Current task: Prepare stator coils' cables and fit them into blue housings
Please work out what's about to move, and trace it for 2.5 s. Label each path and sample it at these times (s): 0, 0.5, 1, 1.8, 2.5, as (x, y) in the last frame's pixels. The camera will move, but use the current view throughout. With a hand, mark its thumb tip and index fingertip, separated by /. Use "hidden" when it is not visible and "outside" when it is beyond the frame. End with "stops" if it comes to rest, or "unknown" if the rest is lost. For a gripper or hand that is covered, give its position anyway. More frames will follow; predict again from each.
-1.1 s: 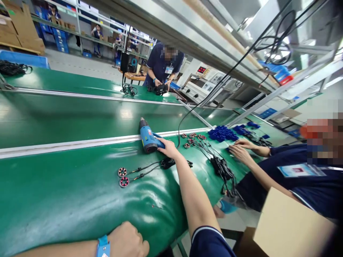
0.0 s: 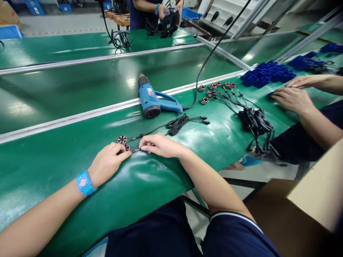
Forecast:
pair of stator coils with black cables: (161, 132) (162, 131) (162, 130) (170, 132) (221, 117)
left hand: (126, 155)/(131, 154) (127, 150)/(127, 142) (127, 154)/(127, 145) (127, 158)/(126, 147) (127, 157)/(129, 144)
right hand: (142, 148)/(140, 150) (141, 138)/(139, 135) (144, 136)/(142, 134) (193, 135)/(188, 126) (207, 122)/(219, 106)

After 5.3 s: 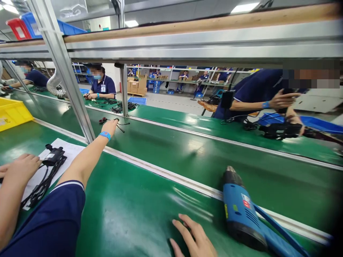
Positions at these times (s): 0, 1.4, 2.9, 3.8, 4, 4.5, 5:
pair of stator coils with black cables: (114, 124) (166, 176) outside outside outside outside outside
left hand: (119, 128)/(118, 123) (150, 157)/(150, 152) outside outside outside (185, 254)/(184, 232) (183, 254)/(188, 235)
right hand: (175, 239)/(174, 223) (169, 204)/(175, 190) outside outside outside (204, 246)/(195, 242) outside/(194, 239)

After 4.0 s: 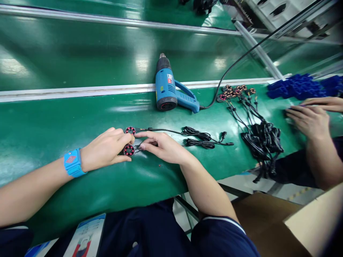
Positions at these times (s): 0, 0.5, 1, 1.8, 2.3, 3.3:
left hand: (133, 158)/(130, 145) (131, 137)/(128, 126) (129, 139)/(130, 126) (130, 143)/(134, 130) (129, 148)/(128, 141) (137, 204)/(133, 197)
right hand: (142, 146)/(134, 137) (142, 125)/(137, 127) (147, 133)/(135, 125) (140, 131)/(139, 135) (144, 131)/(139, 123) (176, 106)/(182, 93)

